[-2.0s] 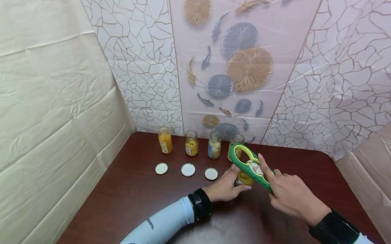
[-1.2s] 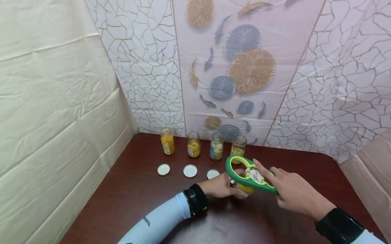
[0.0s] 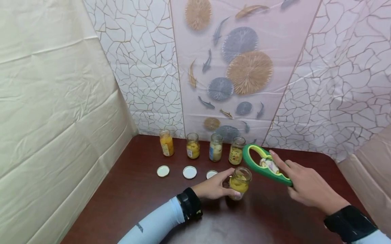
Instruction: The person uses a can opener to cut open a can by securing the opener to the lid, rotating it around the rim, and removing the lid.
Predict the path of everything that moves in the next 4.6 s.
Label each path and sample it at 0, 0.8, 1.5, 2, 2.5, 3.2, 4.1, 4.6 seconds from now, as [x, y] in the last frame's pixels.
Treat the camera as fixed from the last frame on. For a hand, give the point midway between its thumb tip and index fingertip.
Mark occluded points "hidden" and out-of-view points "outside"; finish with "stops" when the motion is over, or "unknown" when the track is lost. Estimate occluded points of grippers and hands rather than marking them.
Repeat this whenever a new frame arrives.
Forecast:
green and yellow jar opener: [266, 166] [269, 172] [263, 177] [259, 177] [260, 176] [257, 178] [241, 189] [242, 190]
wide glass jar of yellow fruit: [239, 184] [250, 177] hidden hidden [264, 158] stops
white jar lid with printed top: [269, 165] [273, 173] [266, 178] [263, 178] [264, 176] [260, 180] [247, 190] [247, 189]
left hand: [244, 180] [259, 170] unknown
right hand: [282, 168] [284, 174] [278, 180] [274, 179] [276, 178] [271, 181] [257, 185] [261, 183]

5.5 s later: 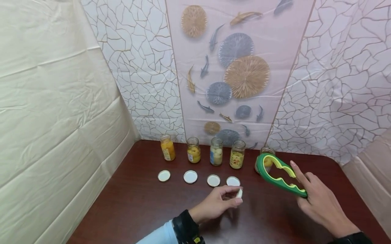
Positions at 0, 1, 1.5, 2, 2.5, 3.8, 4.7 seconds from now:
green and yellow jar opener: [281, 175] [294, 175] [289, 175] [294, 173] [292, 177] [300, 173] [301, 170]
white jar lid with printed top: [239, 194] [266, 197] [267, 192] [265, 192] [260, 191] stops
left hand: [245, 193] [271, 199] [272, 193] [269, 190] [244, 205] [224, 201] [223, 203]
right hand: [300, 179] [308, 179] [304, 177] [307, 177] [305, 181] [310, 183] [312, 183]

